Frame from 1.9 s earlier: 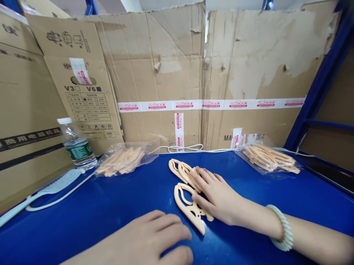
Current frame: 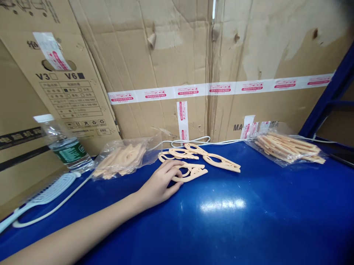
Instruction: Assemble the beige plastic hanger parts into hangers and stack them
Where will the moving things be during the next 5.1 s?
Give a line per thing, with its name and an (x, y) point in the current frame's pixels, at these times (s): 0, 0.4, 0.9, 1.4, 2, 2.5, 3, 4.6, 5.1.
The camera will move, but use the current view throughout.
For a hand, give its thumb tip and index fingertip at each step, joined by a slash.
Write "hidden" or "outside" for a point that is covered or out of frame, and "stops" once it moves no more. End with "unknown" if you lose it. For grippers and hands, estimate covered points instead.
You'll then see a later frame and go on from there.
beige folding hanger: (187, 172) (188, 173) (195, 182) (194, 188) (191, 180) (190, 183) (190, 185) (181, 223) (184, 193)
small beige hanger clip arm: hidden hidden hidden hidden hidden hidden hidden (249, 205) (215, 182)
left hand: (180, 180)/(183, 180) (179, 183)/(181, 183) (186, 188)/(198, 179) (185, 181)/(191, 176) (176, 166)/(176, 163) (175, 166)/(175, 171) (178, 171)/(178, 175) (197, 188)/(200, 204) (181, 169)/(186, 165)

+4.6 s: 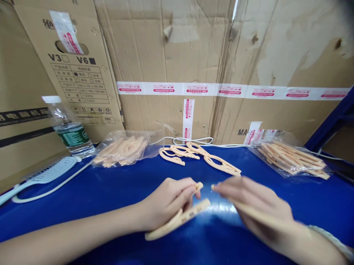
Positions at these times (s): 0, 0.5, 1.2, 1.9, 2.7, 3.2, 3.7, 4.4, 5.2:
beige folding hanger: (177, 219) (183, 190) (186, 201) (191, 200) (177, 183) (178, 182) (178, 178) (180, 177) (181, 182)
beige folding hanger: (222, 165) (222, 165) (222, 165) (222, 165) (222, 165) (222, 165) (222, 165) (227, 158) (222, 137)
small beige hanger clip arm: (252, 211) (215, 183) (220, 161) stops
curved beige hanger arm: hidden hidden hidden (233, 188) (206, 190) (206, 179) (210, 171) stops
left hand: (198, 187)/(199, 203) (182, 166)/(188, 163) (182, 161)/(193, 169) (193, 180)/(192, 205) (183, 163)/(177, 182) (179, 161)/(178, 181) (183, 175)/(180, 176) (186, 174)/(185, 170) (187, 177)/(187, 167)
right hand: (225, 200)/(212, 198) (217, 183)/(213, 166) (209, 220)/(194, 216) (210, 208)/(213, 220) (212, 207)/(207, 210) (219, 196)/(201, 195) (223, 183)/(213, 183) (225, 174)/(218, 169) (229, 142)/(229, 140)

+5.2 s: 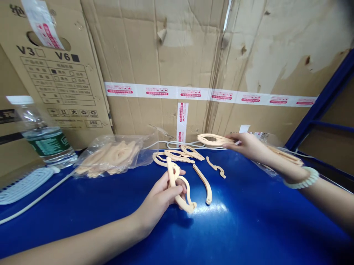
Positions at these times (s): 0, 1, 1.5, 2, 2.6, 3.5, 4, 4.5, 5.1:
beige folding hanger: (179, 190) (182, 185) (185, 191) (184, 190) (181, 193) (182, 203) (193, 195) (163, 193) (174, 183)
beige folding hanger: (216, 141) (181, 151) stops
small beige hanger clip arm: hidden hidden hidden hidden hidden (214, 202) (218, 214) (225, 159) (218, 166)
left hand: (185, 185)/(184, 173) (188, 179)/(188, 178) (191, 185)/(190, 181) (191, 187)/(186, 183) (189, 184)/(186, 183) (185, 189)/(192, 182) (190, 198)/(185, 202) (175, 164)/(177, 173) (173, 164)/(171, 165)
right hand: (223, 145)/(222, 143) (207, 195)/(200, 183) (210, 212)/(193, 204) (210, 219)/(191, 213) (209, 215)/(193, 213) (204, 187)/(198, 195) (197, 194)/(210, 218) (224, 163)/(219, 161) (223, 169)/(210, 163)

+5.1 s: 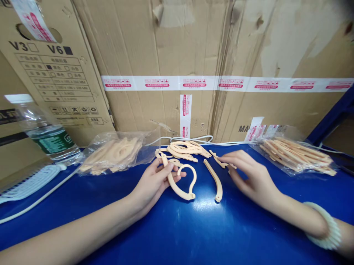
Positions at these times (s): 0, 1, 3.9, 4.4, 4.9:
beige folding hanger: (176, 183) (181, 192) hidden hidden hidden
beige hanger hook: hidden (213, 191) (200, 173) stops
left hand: (175, 162)/(173, 164) (201, 208)/(200, 213) unknown
right hand: (233, 167)/(217, 161) (213, 213)/(206, 211) (216, 194)/(203, 188) (216, 171)/(205, 164) (189, 150)/(190, 145)

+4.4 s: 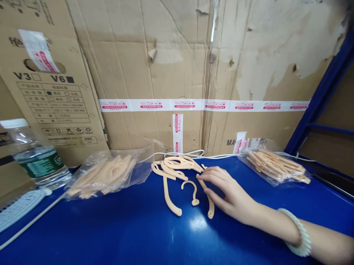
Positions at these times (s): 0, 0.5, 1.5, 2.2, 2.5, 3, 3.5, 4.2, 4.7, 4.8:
beige folding hanger: (178, 163) (176, 163) (200, 228) (191, 221) (196, 240) outside outside outside (182, 253) (181, 250)
small beige hanger clip arm: hidden hidden hidden hidden hidden hidden outside (224, 178) (220, 180) (220, 180)
right hand: (206, 188)/(196, 181) (181, 167)/(182, 161) (204, 224)/(203, 213) (214, 199)/(215, 198) (209, 221)/(213, 220) (213, 229)/(208, 239) outside (226, 182)/(221, 188) (225, 176)/(215, 166) (222, 190)/(208, 180)

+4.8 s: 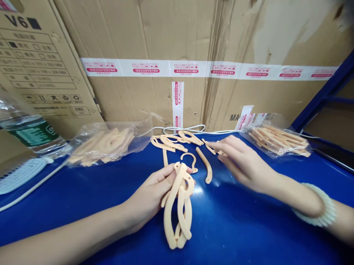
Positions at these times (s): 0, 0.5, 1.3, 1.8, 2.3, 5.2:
beige folding hanger: (179, 206) (174, 199) (176, 189) (179, 183) (175, 181) (172, 186)
curved beige hanger arm: hidden hidden (211, 176) (223, 167) (233, 161) (213, 170)
left hand: (185, 171)/(192, 174) (189, 180)/(190, 175) (178, 171)/(187, 176) (183, 173)/(190, 183) (176, 167)/(185, 179) (177, 169)/(179, 183)
right hand: (222, 158)/(208, 149) (201, 228)/(183, 221) (200, 213)/(193, 212) (212, 186)/(210, 201) (216, 181)/(209, 189) unknown

